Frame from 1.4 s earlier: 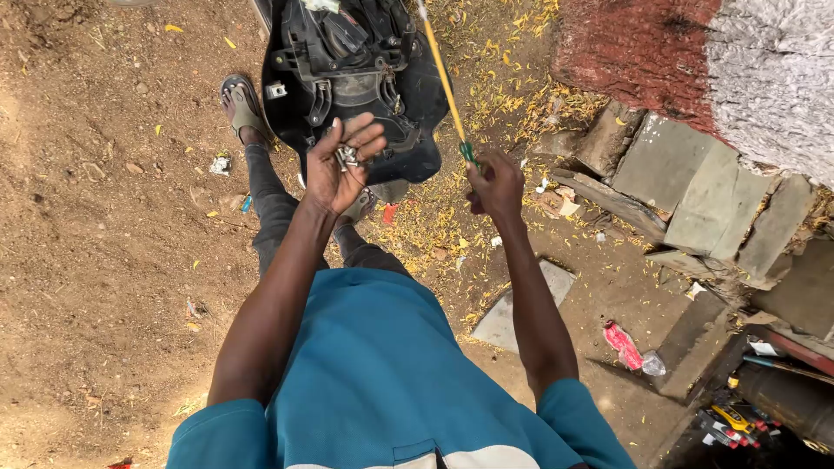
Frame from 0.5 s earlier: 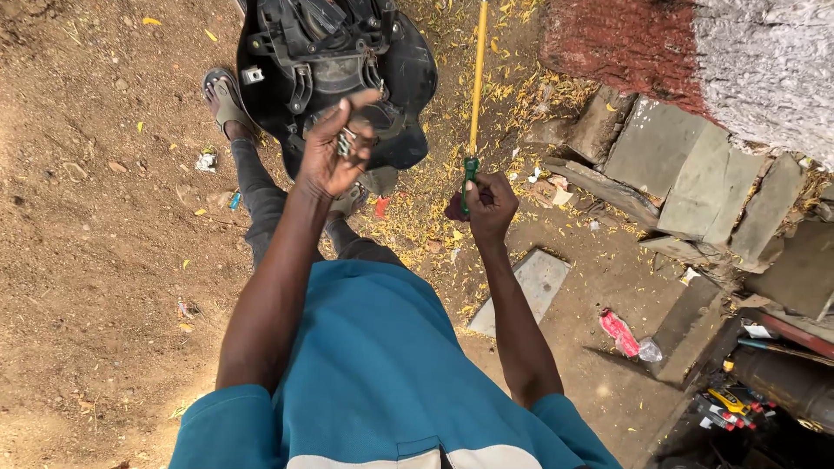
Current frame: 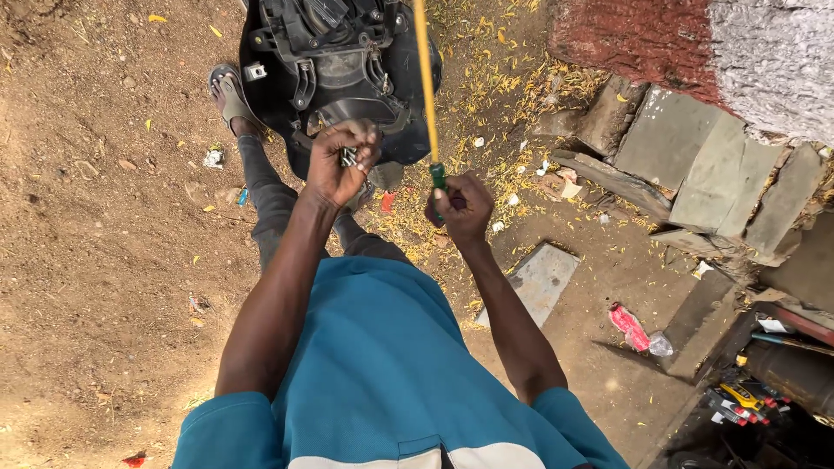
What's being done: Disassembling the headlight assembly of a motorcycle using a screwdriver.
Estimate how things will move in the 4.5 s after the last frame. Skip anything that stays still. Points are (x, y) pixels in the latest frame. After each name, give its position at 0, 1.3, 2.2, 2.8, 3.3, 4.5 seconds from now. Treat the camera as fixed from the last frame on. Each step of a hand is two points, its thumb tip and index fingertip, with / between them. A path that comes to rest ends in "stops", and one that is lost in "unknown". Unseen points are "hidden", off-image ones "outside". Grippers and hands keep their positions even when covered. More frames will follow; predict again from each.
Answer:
long yellow screwdriver with green handle: (427, 91) (200, 131) (234, 139) (234, 137) (235, 136) (247, 139)
maroon cloth rag: (455, 202) (384, 99) (344, 116) (340, 110) (357, 107) (328, 117)
black plastic headlight housing: (332, 70) (337, 90) (335, 102) (336, 100) (337, 101) (349, 101)
left hand: (356, 139)/(357, 141) (247, 130)/(252, 118) (272, 144)/(255, 124) (273, 143)/(255, 124) (274, 147)/(254, 133) (280, 143)/(259, 126)
right hand: (437, 191)/(444, 185) (394, 97)/(409, 95) (353, 130)/(351, 110) (328, 152)/(331, 117) (339, 140)/(369, 99) (323, 134)/(327, 116)

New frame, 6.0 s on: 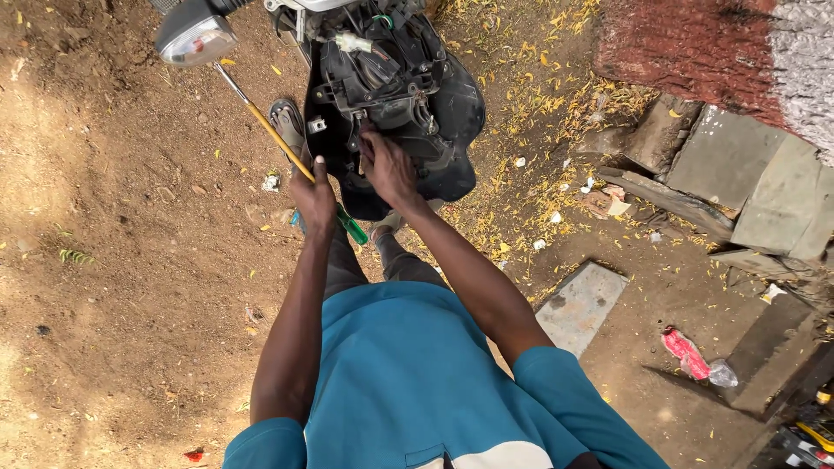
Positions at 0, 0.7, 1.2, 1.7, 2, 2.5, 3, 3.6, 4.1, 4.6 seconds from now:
right hand: (365, 153)/(369, 132) (369, 153)/(361, 137) (365, 149)/(359, 135) (365, 156)/(354, 138) (359, 159)/(355, 151) (381, 133)/(380, 118) (372, 144)/(365, 122) (361, 147)/(356, 129) (364, 141)/(370, 125) (362, 142)/(366, 130)

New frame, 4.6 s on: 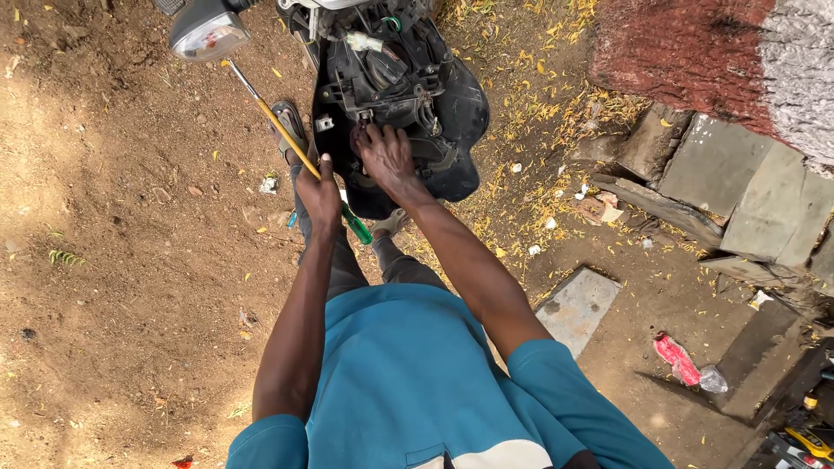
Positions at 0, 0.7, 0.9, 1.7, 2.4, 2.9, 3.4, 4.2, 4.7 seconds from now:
long yellow screwdriver with green handle: (298, 151) (299, 154) (301, 154) (306, 153) (304, 148) (305, 149) (311, 152) (315, 160) (311, 162)
maroon cloth rag: (361, 135) (371, 152) (373, 157) (356, 121) (357, 118) (354, 113) (344, 102) hidden hidden
left hand: (327, 155)/(312, 143) (327, 157)/(329, 163) (327, 159)/(316, 144) (331, 156)/(317, 146) (329, 152)/(317, 144) (328, 150)/(316, 140) (329, 147)/(317, 136) (332, 155)/(320, 142) (328, 160)/(315, 146)
right hand: (363, 143)/(367, 131) (363, 159)/(351, 147) (371, 156)/(371, 151) (353, 127)/(349, 118) (365, 122)/(367, 112) (352, 148)/(350, 133) (358, 149)/(360, 136) (344, 152)/(343, 122) (348, 153)/(344, 136)

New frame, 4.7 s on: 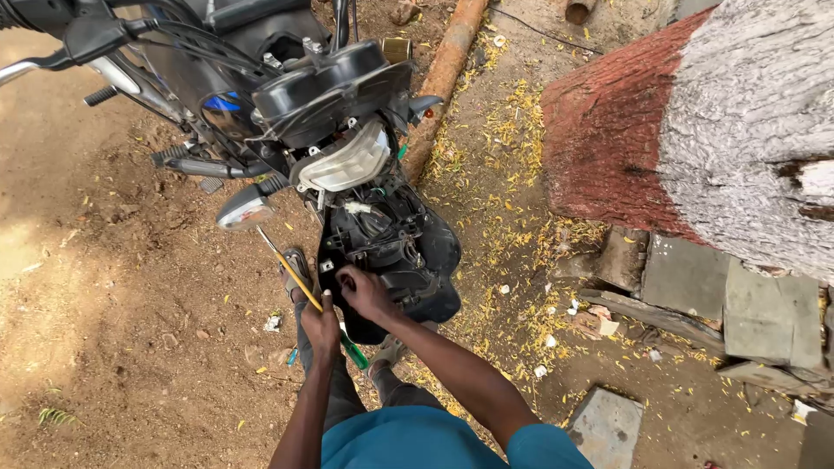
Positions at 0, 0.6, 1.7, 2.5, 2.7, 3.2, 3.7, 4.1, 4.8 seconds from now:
maroon cloth rag: hidden (383, 292) (382, 268) (355, 274) (352, 275) (355, 282) (355, 282) (364, 280) (419, 247)
left hand: (326, 295)/(315, 285) (318, 300)/(317, 298) (321, 291)/(314, 286) (318, 296)/(321, 303) (318, 295)/(308, 287) (320, 295)/(311, 287) (320, 296)/(310, 287) (322, 296)/(312, 288) (326, 291)/(322, 295)
right hand: (344, 288)/(339, 274) (395, 294)/(391, 292) (376, 295)/(364, 276) (371, 273)/(369, 267) (379, 285)/(364, 264) (382, 296)/(370, 277) (374, 295)/(364, 278) (389, 278)/(384, 267) (427, 259)/(432, 253)

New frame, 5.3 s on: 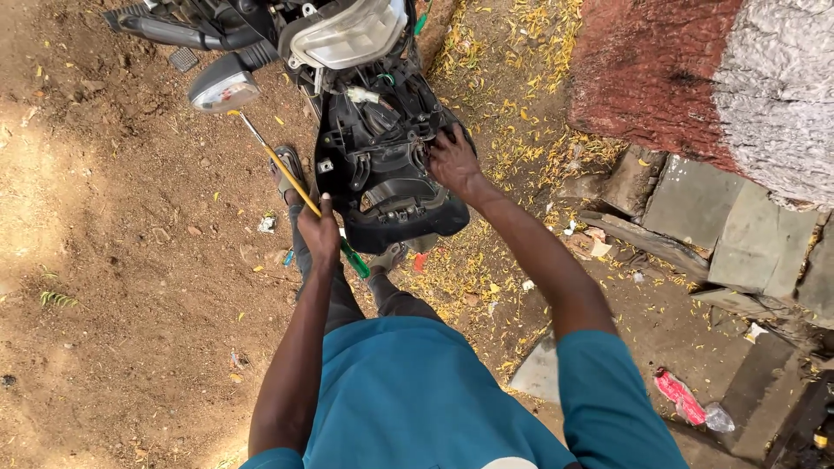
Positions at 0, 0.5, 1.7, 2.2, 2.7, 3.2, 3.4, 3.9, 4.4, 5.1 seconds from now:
maroon cloth rag: (431, 149) (435, 142) (467, 191) (392, 197) (432, 212) (431, 219) (427, 201) (430, 199) (417, 209) (421, 202)
right hand: (436, 165)/(429, 156) (449, 151)/(457, 147) (438, 210)/(434, 200) (394, 200)/(399, 195) (424, 226)/(412, 212) (440, 224)/(429, 220) (447, 208)/(431, 204) (411, 212)/(414, 205) (388, 213)/(390, 208) (414, 192)/(419, 200)

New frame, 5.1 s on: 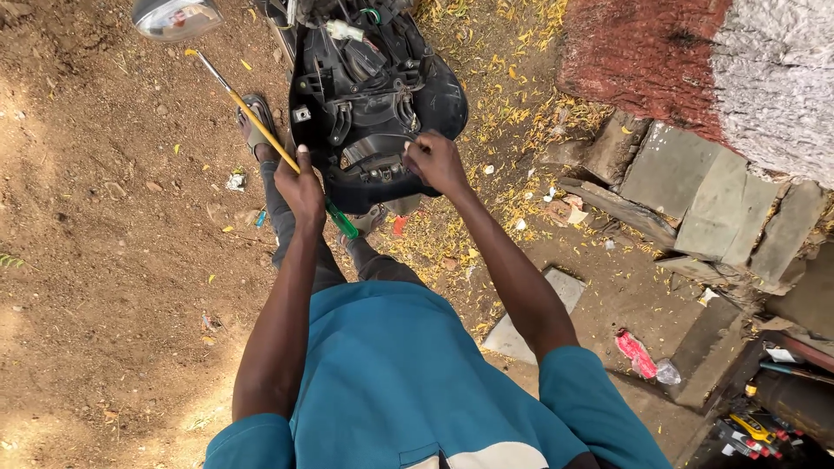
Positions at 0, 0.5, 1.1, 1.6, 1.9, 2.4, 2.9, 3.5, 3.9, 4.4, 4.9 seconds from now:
maroon cloth rag: (410, 164) (396, 179) (371, 163) (335, 176) (334, 180) (310, 134) (378, 160) (372, 176) (414, 156) (397, 165) (420, 162)
right hand: (403, 152)/(408, 162) (403, 179)/(396, 169) (370, 162)/(360, 156) (334, 177)/(327, 170) (335, 185)/(329, 173) (308, 144)/(313, 108) (370, 158)/(370, 152) (370, 190)/(365, 166) (405, 155)/(403, 151) (393, 177)/(388, 159) (383, 176)/(363, 157)

